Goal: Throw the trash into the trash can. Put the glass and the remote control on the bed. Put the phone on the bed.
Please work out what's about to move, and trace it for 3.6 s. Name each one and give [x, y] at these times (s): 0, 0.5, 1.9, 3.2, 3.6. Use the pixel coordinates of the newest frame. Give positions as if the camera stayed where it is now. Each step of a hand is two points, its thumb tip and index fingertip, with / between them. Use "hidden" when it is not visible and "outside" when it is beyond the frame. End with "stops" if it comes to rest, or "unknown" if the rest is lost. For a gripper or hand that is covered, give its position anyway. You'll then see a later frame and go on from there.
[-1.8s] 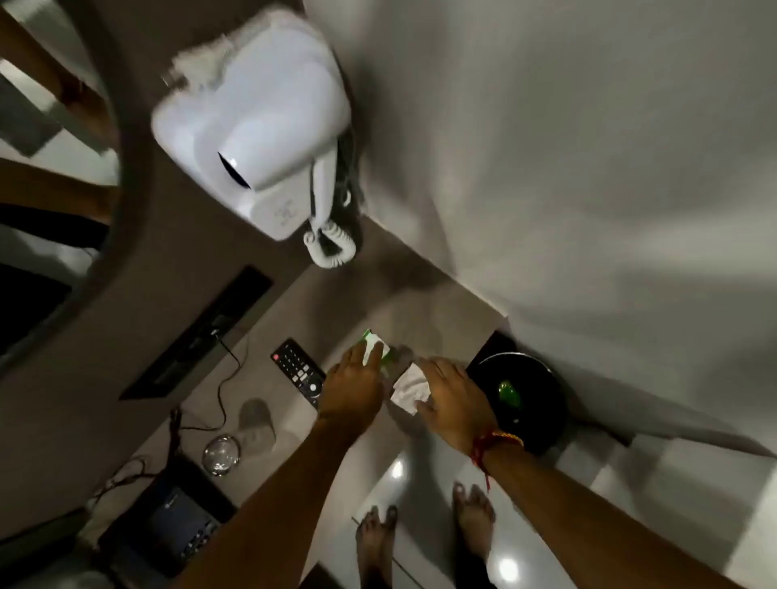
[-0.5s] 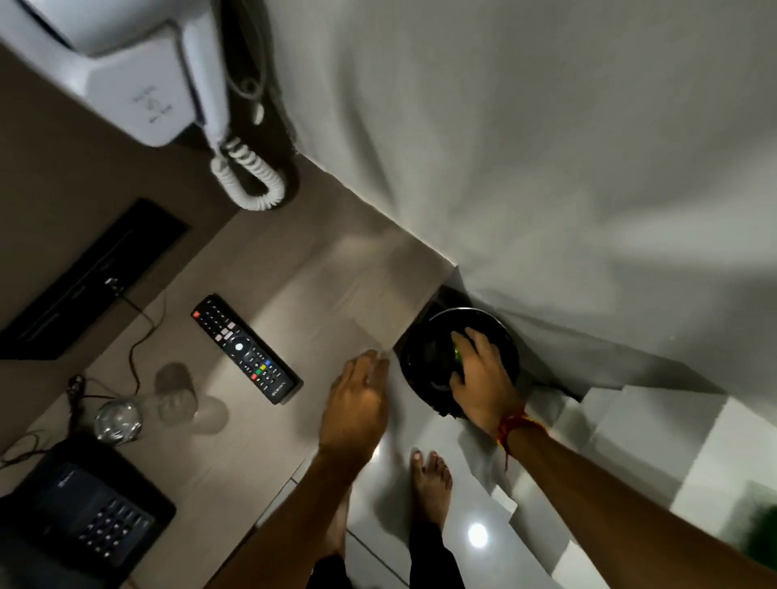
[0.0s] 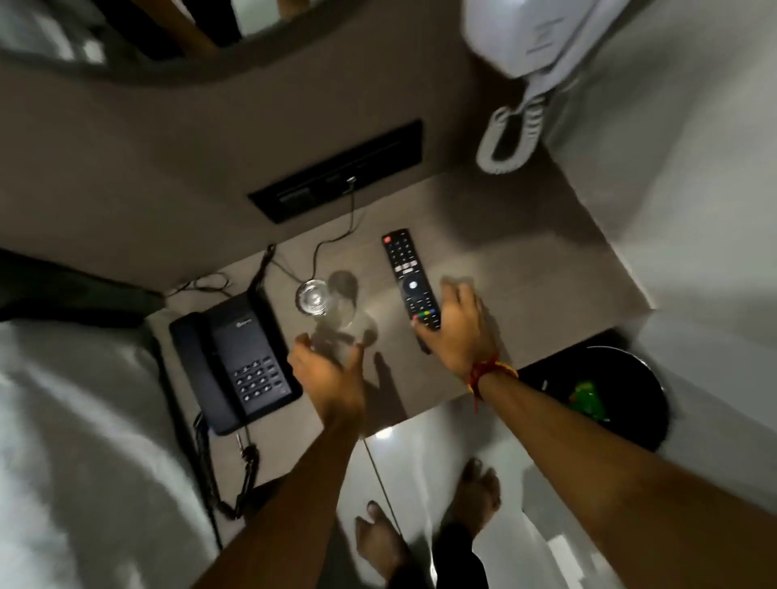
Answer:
clear drinking glass: [325, 305] [307, 320] outside stops
black remote control: [413, 287] [402, 294] hidden outside outside
black corded desk phone: [234, 362] [234, 362] [234, 362] [5, 436] outside
left hand: [366, 342]/[312, 329] [337, 326]/[295, 310] outside outside outside
right hand: [418, 324]/[444, 284] [386, 320]/[412, 305] outside [12, 386]/[55, 381] outside

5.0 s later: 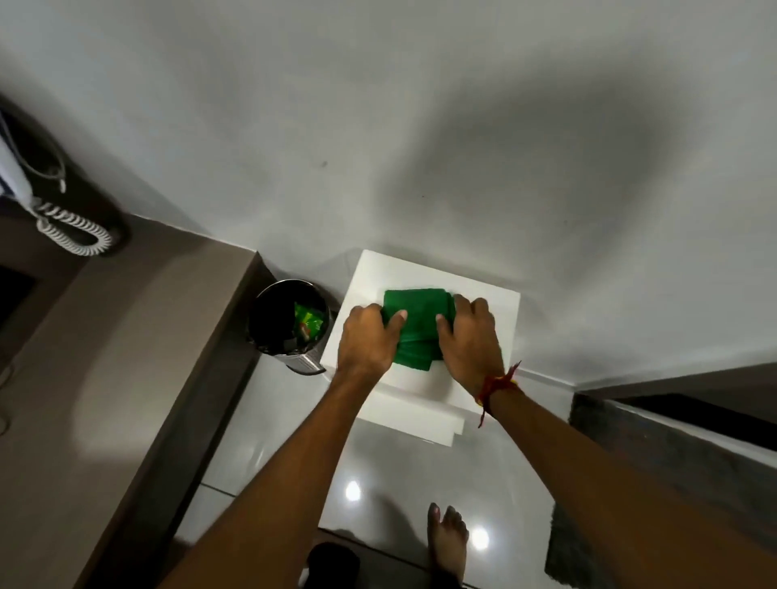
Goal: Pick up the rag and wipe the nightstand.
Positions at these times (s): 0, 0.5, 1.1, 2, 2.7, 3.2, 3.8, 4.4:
folded green rag: [418, 325] [413, 341] [130, 367] outside outside [7, 465] [54, 398] [111, 347]
left hand: [404, 307]/[387, 326] [390, 332]/[386, 337] [123, 388]/[123, 372] outside [22, 581]/outside [39, 534]/outside [86, 457]/[45, 472] [121, 417]/[75, 438]
right hand: [443, 315]/[452, 304] [425, 336]/[429, 350] [160, 358]/[155, 320] [4, 565]/outside outside [27, 471]/outside [63, 406]/[37, 386] [120, 354]/[93, 345]

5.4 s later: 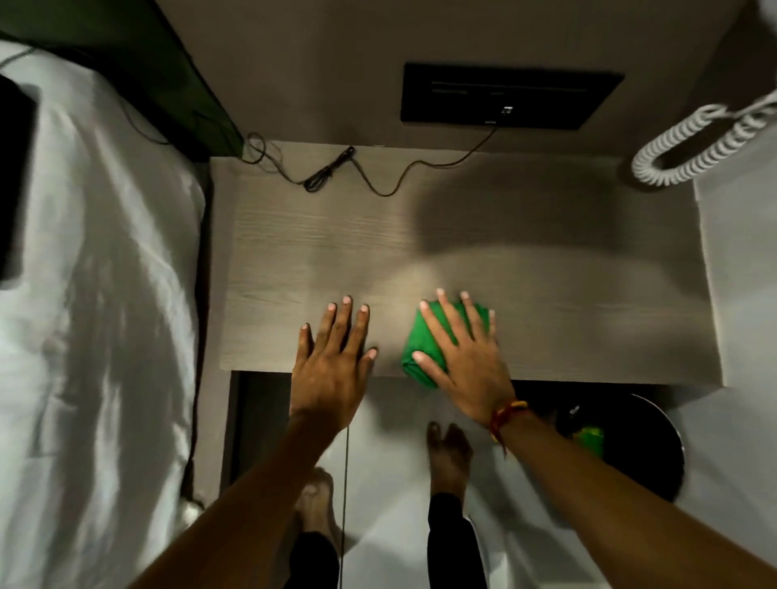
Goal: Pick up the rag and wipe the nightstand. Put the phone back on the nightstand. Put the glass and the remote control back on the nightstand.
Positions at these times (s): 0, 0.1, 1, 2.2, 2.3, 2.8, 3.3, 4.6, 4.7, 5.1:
clear drinking glass: hidden hidden outside outside outside outside outside [52, 210] [133, 192] [397, 200]
black remote control: outside outside outside outside outside outside outside [135, 184] [236, 176] [495, 218]
black corded desk phone: [12, 176] [12, 176] [21, 187] [283, 278] [289, 260] [298, 227] [288, 230] stops
folded green rag: [439, 340] [393, 340] [380, 341] stops
left hand: [371, 348]/[360, 307] [338, 352]/[326, 312] outside [257, 278]/[237, 266] [269, 263]/[240, 250] [281, 244]/[237, 214] outside outside [107, 193]/outside [445, 210]/[396, 159]
right hand: [419, 352]/[427, 305] [375, 359]/[379, 309] outside/[23, 127] [266, 304]/[302, 256] [272, 297]/[304, 252] [291, 266]/[342, 211] [45, 281]/[57, 184] [112, 206]/[171, 187] [209, 195]/[259, 187] [471, 221]/[501, 222]

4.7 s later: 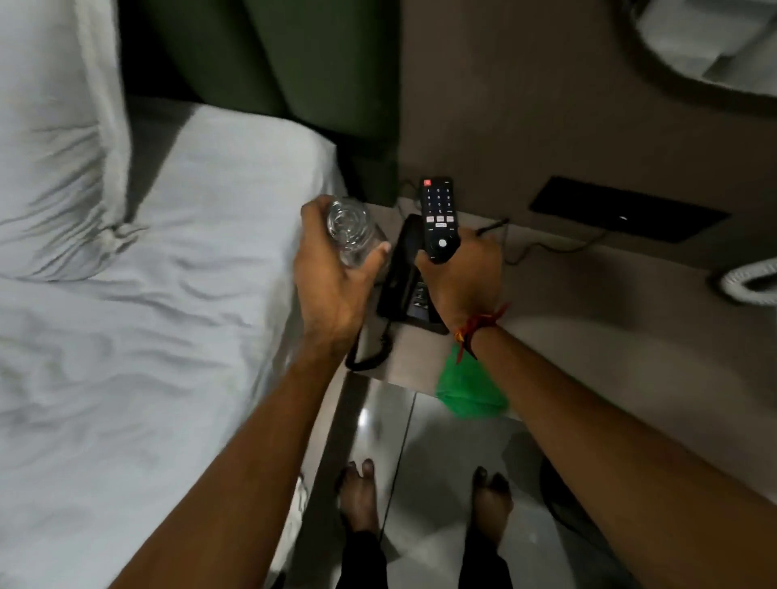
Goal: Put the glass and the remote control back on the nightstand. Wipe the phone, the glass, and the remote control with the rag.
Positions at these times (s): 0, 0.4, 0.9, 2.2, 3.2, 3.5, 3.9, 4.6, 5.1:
clear drinking glass: [354, 232] [521, 271] [544, 277] [565, 278] stops
black remote control: [442, 240] [601, 305] [618, 317] stops
folded green rag: [469, 384] [469, 384] [469, 384] [488, 272] [478, 244] [456, 259] [445, 306] [678, 277] [586, 269]
left hand: [389, 244]/[338, 205] [575, 291]/[546, 247] [582, 298]/[557, 257] [399, 367]/[378, 329] [393, 361]/[376, 323] [396, 367]/[376, 325] [397, 366]/[378, 324] [588, 309]/[542, 259] [564, 287]/[564, 275]
right hand: [420, 249]/[443, 247] [586, 301]/[608, 306] [607, 315]/[630, 317] [489, 279]/[509, 270] [496, 236]/[493, 232] [444, 291]/[438, 250] [441, 342]/[427, 305] [679, 275]/[678, 268] [610, 304]/[579, 261]

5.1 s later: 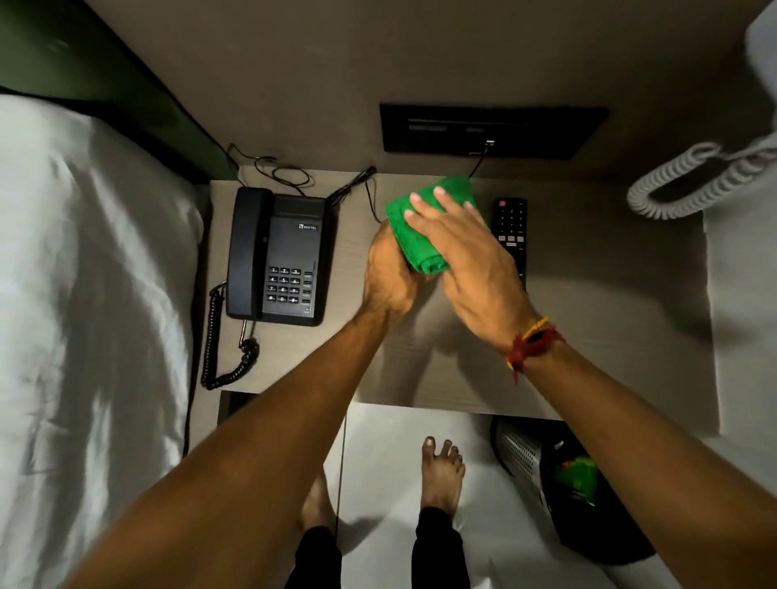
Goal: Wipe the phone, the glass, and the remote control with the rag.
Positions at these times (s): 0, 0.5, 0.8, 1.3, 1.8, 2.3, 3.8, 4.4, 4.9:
clear drinking glass: [424, 238] [421, 244] [382, 231] [387, 216] [390, 246] stops
black remote control: [511, 243] [511, 243] [511, 243] [511, 243] [511, 243] [511, 243] [516, 273] [508, 280] [569, 315]
folded green rag: [427, 222] [457, 226] [432, 259] [445, 272] [559, 272] [544, 272] [539, 249] [600, 351] [692, 484]
left hand: [423, 245]/[423, 229] [427, 255]/[420, 243] [407, 236]/[392, 234] [415, 228]/[399, 216] [406, 264]/[385, 230] [497, 269]/[500, 271] [498, 264]/[536, 285] [492, 262]/[488, 281] [582, 325]/[568, 357]
right hand: [461, 262]/[417, 212] [455, 233]/[452, 202] [436, 300]/[431, 241] [463, 260]/[449, 253] [574, 261]/[576, 247] [538, 269]/[539, 251] [553, 295]/[539, 234] [616, 346]/[624, 327] [764, 499]/[770, 482]

